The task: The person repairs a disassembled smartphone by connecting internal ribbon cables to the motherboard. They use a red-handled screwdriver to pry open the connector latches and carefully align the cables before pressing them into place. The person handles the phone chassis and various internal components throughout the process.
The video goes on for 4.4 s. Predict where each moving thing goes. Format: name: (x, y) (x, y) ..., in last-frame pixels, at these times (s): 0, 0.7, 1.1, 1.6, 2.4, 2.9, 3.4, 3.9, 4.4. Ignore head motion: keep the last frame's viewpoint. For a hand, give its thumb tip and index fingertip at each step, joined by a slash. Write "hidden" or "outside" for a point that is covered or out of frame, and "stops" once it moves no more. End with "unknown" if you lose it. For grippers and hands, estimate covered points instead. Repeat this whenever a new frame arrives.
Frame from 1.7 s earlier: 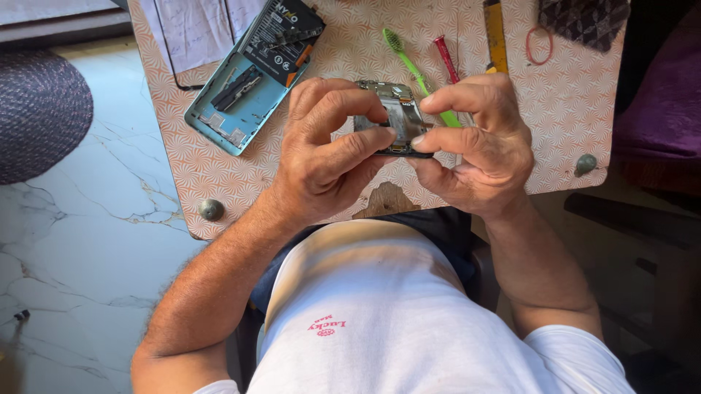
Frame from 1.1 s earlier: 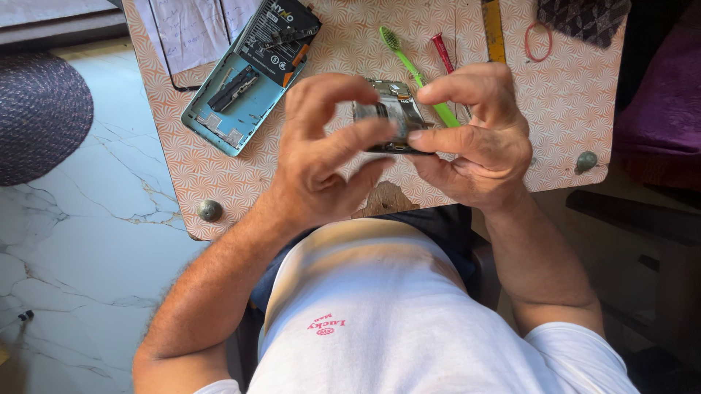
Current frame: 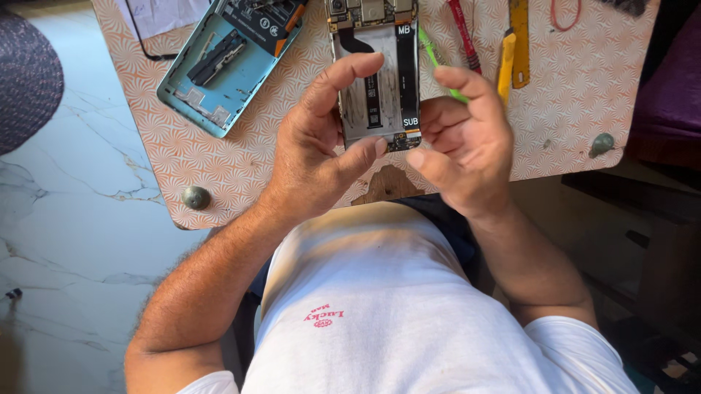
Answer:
opened smartphone chassis: (376, 70) (361, 45) (399, 152) (405, 216) (408, 171) (408, 158) (407, 161) (405, 159) (399, 150)
left hand: (383, 148)/(370, 69) (405, 146)/(376, 82) (398, 165)/(397, 115) (407, 198)/(412, 189) (405, 141)/(406, 131) (402, 134)/(404, 123) (402, 134)/(403, 125) (396, 121)/(391, 122) (387, 115)/(386, 115)
right hand: (416, 154)/(446, 79) (424, 122)/(441, 72) (443, 160)/(432, 108) (447, 184)/(419, 149) (434, 126)/(411, 117) (436, 124)/(408, 109) (424, 122)/(409, 111) (412, 124)/(401, 113) (406, 117)/(397, 107)

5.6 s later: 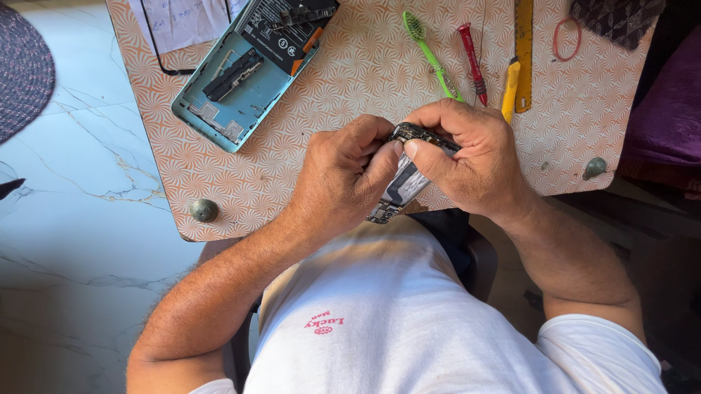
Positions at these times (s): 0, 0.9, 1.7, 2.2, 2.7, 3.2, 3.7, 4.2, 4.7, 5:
left hand: (398, 147)/(395, 143) (397, 144)/(395, 143) (398, 147)/(395, 143) (402, 150)/(396, 147) (394, 158)/(395, 140) (394, 158)/(397, 139) (399, 160)/(399, 142) (397, 162)/(398, 142) (394, 150)/(394, 147) (401, 151)/(394, 148)
right hand: (412, 145)/(408, 129) (413, 145)/(408, 133) (412, 147)/(408, 138) (411, 148)/(410, 140) (413, 148)/(412, 135) (421, 156)/(412, 130) (412, 148)/(412, 133) (412, 150)/(414, 136) (409, 151)/(410, 139) (415, 153)/(412, 137)

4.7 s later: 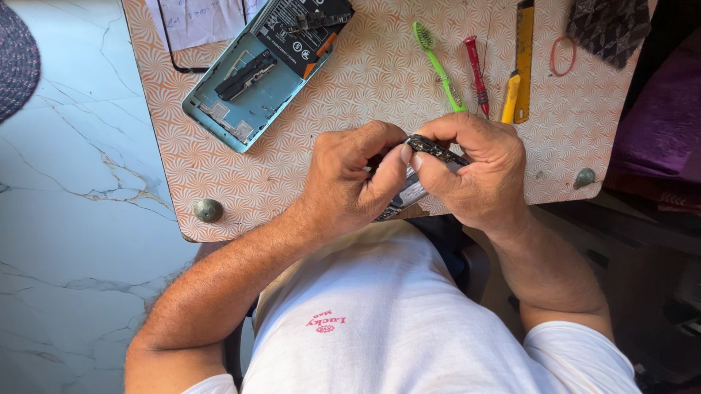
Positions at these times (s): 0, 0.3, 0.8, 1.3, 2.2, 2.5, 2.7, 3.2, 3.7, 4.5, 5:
left hand: (406, 152)/(405, 149) (412, 154)/(405, 151) (407, 150)/(405, 149) (408, 154)/(406, 151) (413, 154)/(408, 149) (415, 158)/(410, 147) (413, 152)/(409, 145) (404, 153)/(407, 132) (407, 151)/(411, 131) (408, 135)/(404, 136) (408, 132)/(401, 132)
right hand: (418, 154)/(420, 143) (424, 157)/(422, 141) (421, 151)/(423, 140) (421, 152)/(423, 144) (424, 152)/(429, 145) (425, 152)/(429, 146) (424, 147)/(431, 140) (424, 147)/(424, 127) (422, 131)/(424, 127) (415, 131)/(420, 128) (413, 126)/(416, 127)

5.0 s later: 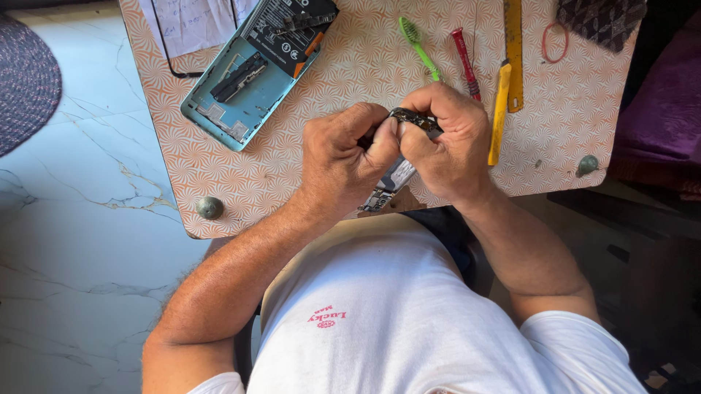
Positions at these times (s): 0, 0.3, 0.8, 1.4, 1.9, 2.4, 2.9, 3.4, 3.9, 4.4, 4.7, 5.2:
opened smartphone chassis: (399, 165) (401, 165) (406, 166) (410, 143) (405, 142) (391, 135) (387, 130) (402, 135) (398, 141) (400, 138) (396, 131) (398, 127)
green toothbrush: (434, 71) (434, 71) (434, 71) (434, 71) (434, 71) (439, 86) (430, 96) stops
red-handled screwdriver: (468, 68) (468, 68) (468, 68) (468, 68) (468, 68) (468, 68) (468, 77) (549, 83) (485, 73) (490, 78) (485, 120) hidden
left hand: (395, 126)/(390, 127) (397, 126)/(389, 125) (399, 129)/(395, 128) (408, 119)/(410, 103) (391, 123)/(404, 104) (377, 109)/(385, 81) (375, 108)/(380, 80) (389, 113)/(402, 86) (389, 119)/(404, 94) (390, 118)/(403, 90) (382, 111)/(391, 81) (384, 109)/(394, 80)
right hand: (402, 120)/(404, 121) (404, 123)/(407, 122) (409, 124)/(411, 122) (432, 105)/(425, 95) (475, 95)/(474, 76) (467, 126)/(472, 97) (468, 100)/(473, 86) (551, 80)/(561, 70) (483, 80)/(503, 62) (491, 79)/(508, 66) (475, 118)/(492, 86) (423, 98)/(437, 62)

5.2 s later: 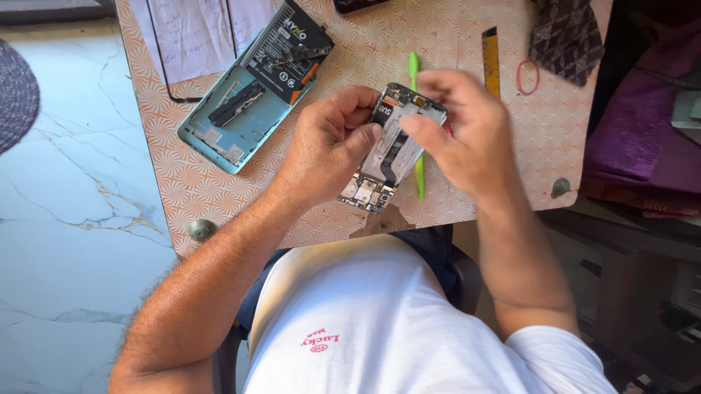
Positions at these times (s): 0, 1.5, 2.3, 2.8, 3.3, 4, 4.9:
opened smartphone chassis: (392, 148) (400, 162) (400, 157) (411, 132) (362, 97) (373, 91) (365, 88)
left hand: (379, 131)/(387, 104) (399, 137)/(402, 122) (399, 127)/(401, 112) (332, 134)/(311, 100) (392, 157)/(371, 112) (390, 144)/(397, 112) (388, 141)/(396, 106)
right hand: (415, 122)/(428, 90) (416, 138)/(415, 127) (422, 124)/(414, 117) (476, 120)/(474, 95) (421, 153)/(426, 120) (448, 161)/(449, 142) (452, 138)/(445, 127)

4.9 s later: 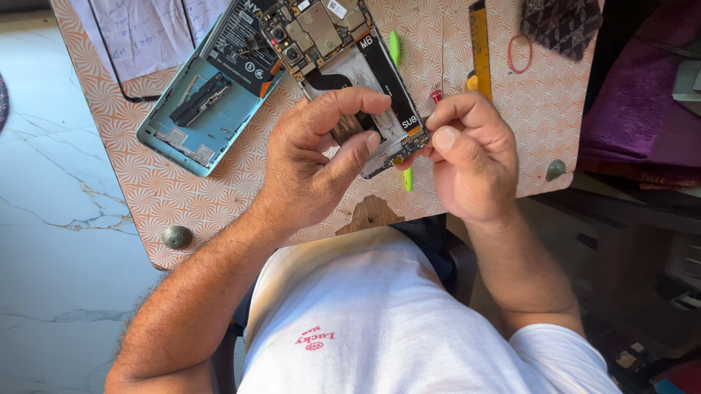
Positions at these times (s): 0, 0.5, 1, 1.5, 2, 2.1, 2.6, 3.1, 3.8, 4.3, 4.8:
opened smartphone chassis: (346, 83) (346, 79) (341, 74) (331, 73) (333, 74) (333, 75) (333, 78) (337, 74) (341, 76) stops
left hand: (375, 143)/(381, 104) (377, 140)/(382, 112) (393, 152)/(383, 114) (387, 153)/(374, 118) (387, 152)/(375, 114) (388, 150)/(375, 115) (386, 157)/(372, 119) (382, 158)/(371, 115) (388, 163)/(376, 119) (388, 167)/(376, 123) (389, 169)/(378, 124)
right hand: (444, 135)/(436, 123) (436, 130)/(434, 119) (426, 127)/(423, 116) (417, 127)/(415, 112) (418, 130)/(416, 115) (418, 130)/(416, 115) (421, 145)/(419, 125) (420, 153)/(429, 132) (415, 156)/(424, 138) (414, 159)/(423, 138) (418, 156)/(431, 139)

